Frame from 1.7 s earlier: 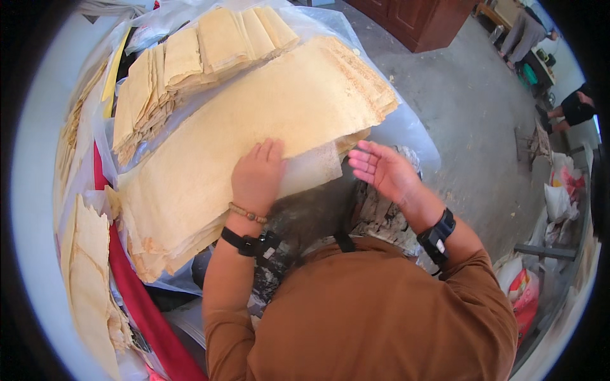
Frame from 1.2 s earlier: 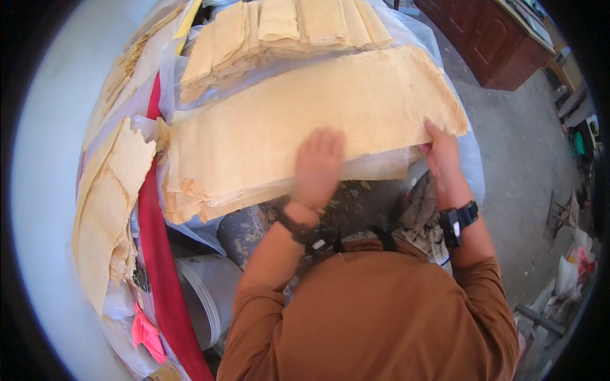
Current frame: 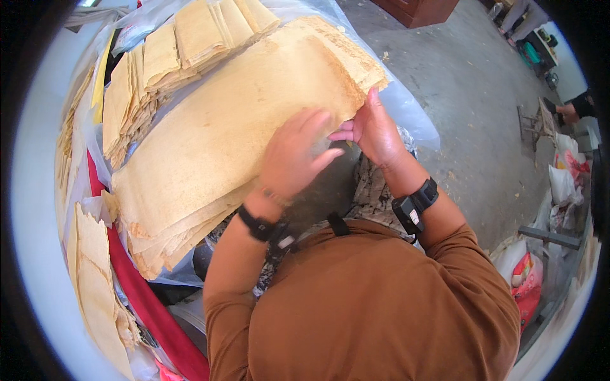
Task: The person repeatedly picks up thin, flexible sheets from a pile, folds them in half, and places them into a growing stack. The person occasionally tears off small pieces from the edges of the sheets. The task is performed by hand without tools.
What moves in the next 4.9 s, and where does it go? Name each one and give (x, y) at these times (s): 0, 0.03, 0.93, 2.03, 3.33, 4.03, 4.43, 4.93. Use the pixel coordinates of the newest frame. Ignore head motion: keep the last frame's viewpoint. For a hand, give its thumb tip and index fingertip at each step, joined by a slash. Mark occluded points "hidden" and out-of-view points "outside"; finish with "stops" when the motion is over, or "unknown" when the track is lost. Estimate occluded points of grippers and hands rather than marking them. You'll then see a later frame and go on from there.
long pale yellow sheet: (238, 129) (240, 128) (251, 129) (202, 156) (157, 182) (149, 152) (166, 191) (167, 195)
left hand: (324, 149)/(318, 118) (332, 143)/(326, 114) (274, 107)/(275, 112) (317, 196)/(318, 182) (292, 163)/(276, 151) (210, 161)/(197, 153) (209, 175)/(197, 164) (204, 132)/(193, 124)
right hand: (372, 85)/(338, 87) (370, 86)/(337, 88) (330, 113)/(329, 116) (308, 107)/(303, 118) (241, 119)/(243, 99) (187, 33)/(184, 31) (199, 200)/(196, 145) (234, 251)/(232, 176)

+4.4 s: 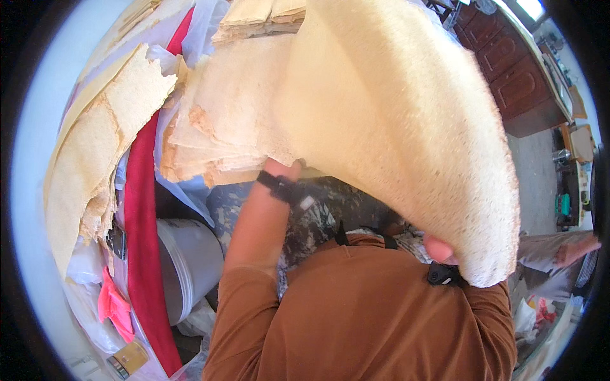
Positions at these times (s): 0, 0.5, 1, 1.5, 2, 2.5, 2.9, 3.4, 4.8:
long pale yellow sheet: (372, 114) (366, 119) (369, 125) (369, 56) (366, 47) (370, 63) (406, 137) (406, 144) (347, 106)
left hand: (323, 125)/(309, 107) (346, 88)/(333, 72) (334, 89)/(322, 74) (326, 110)/(311, 88) (308, 99)/(300, 83) (253, 88)/(268, 78) (286, 98)/(277, 93) (308, 171)/(334, 183) (91, 121)/(86, 112)
right hand: (444, 160)/(444, 117) (430, 218)/(438, 157) (497, 127)/(481, 99) (474, 5)/(461, 3) unknown

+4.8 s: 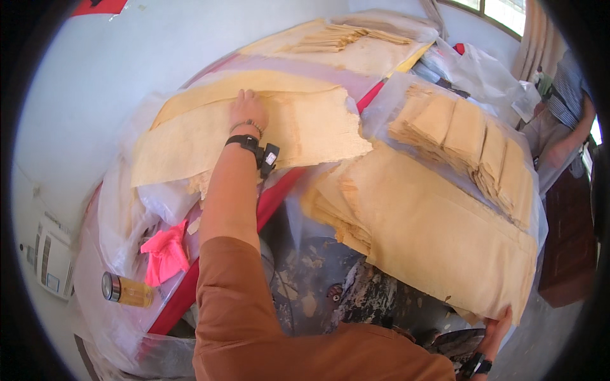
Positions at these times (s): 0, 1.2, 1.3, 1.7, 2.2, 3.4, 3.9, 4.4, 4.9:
long pale yellow sheet: (443, 233) (444, 239) (446, 238) (449, 249) (444, 250) (449, 235) (452, 245) (450, 233) (450, 233)
torn yellow sheet piece: (195, 141) (195, 141) (195, 141) (208, 134) (205, 131) (187, 145) (188, 148) (192, 150) (161, 188)
left hand: (260, 106)/(259, 93) (233, 176)/(242, 152) (222, 167)/(234, 144) (212, 157)/(220, 147) (214, 155)/(220, 143) (233, 148)/(240, 134) (206, 131)/(204, 126) (231, 148)/(232, 145) (143, 196)/(141, 189)
right hand: (511, 306)/(506, 300) (509, 304)/(504, 298) (509, 305)/(505, 299) (521, 304)/(520, 299) (513, 303)/(511, 298) (509, 304)/(505, 298) (508, 310)/(503, 304) (494, 313)/(478, 312) (490, 308)/(479, 306)

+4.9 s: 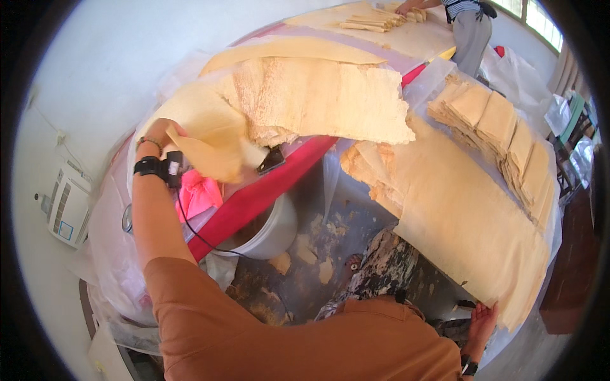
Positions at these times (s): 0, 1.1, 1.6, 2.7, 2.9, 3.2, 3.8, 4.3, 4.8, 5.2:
long pale yellow sheet: (472, 219) (467, 234) (464, 233) (464, 230) (463, 229) (464, 231) (494, 263) (494, 259) (490, 258) (492, 252)
torn yellow sheet piece: (200, 133) (189, 144) stops
squarish torn yellow sheet piece: (319, 100) (319, 100) (328, 91) (326, 74) (294, 33) (250, 16) (472, 225) (476, 234) (476, 233) (481, 234)
left hand: (181, 139)/(178, 133) (349, 141)/(354, 114) (346, 135)/(343, 110) (321, 82)/(307, 82) (294, 54)/(281, 60) (255, 27)/(254, 33) (465, 248)/(479, 241) (465, 270)/(479, 264) (460, 274)/(477, 265) (462, 268)/(474, 264)
right hand: (498, 304)/(488, 300) (504, 309)/(494, 307) (504, 308)/(497, 307) (503, 309)/(495, 307) (503, 311)/(495, 308) (498, 309)/(492, 303) (499, 305)/(493, 297) (499, 311)/(492, 306) (492, 293)/(483, 292) (494, 301)/(487, 299)

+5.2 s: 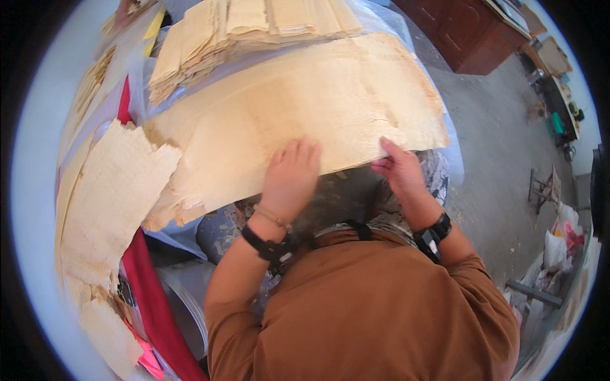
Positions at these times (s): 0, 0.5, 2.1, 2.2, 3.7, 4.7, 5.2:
long pale yellow sheet: (319, 114) (308, 113) (290, 83) (290, 84) (279, 118) (314, 100) (317, 105)
jagged yellow sheet piece: (119, 195) (119, 195) (119, 195) (119, 195) (119, 195) (99, 183) (86, 189)
left hand: (308, 165)/(313, 147) (307, 153)/(312, 135) (297, 135)/(301, 122) (297, 135)/(301, 122) (226, 133)/(221, 119) (132, 204)/(127, 188) (55, 181)/(54, 163)
right hand: (383, 140)/(377, 143) (397, 132)/(387, 135) (287, 101)/(275, 103) (286, 104)/(275, 106) (314, 84)/(318, 90) (317, 174)/(294, 139) (318, 166)/(295, 136)

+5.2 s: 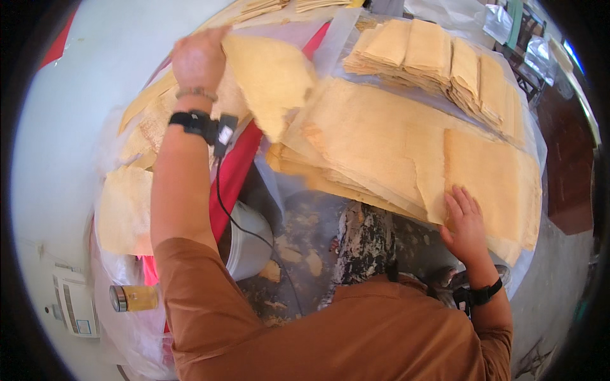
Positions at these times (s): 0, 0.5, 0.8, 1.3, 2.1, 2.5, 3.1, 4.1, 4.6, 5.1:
long pale yellow sheet: (478, 186) (480, 186) (478, 185) (471, 193) (469, 197) (461, 200) (464, 193) (463, 174) (471, 173) (461, 184)
jagged yellow sheet piece: (262, 81) (223, 93) (196, 104) stops
right hand: (446, 228)/(449, 195) (441, 225)/(446, 194) (440, 230)/(437, 202) (471, 258)/(469, 235) (472, 244)/(471, 228) (482, 242)/(478, 233) (481, 240)/(480, 230) (454, 215)/(465, 191) (482, 216)/(485, 207) (493, 199)/(493, 200)

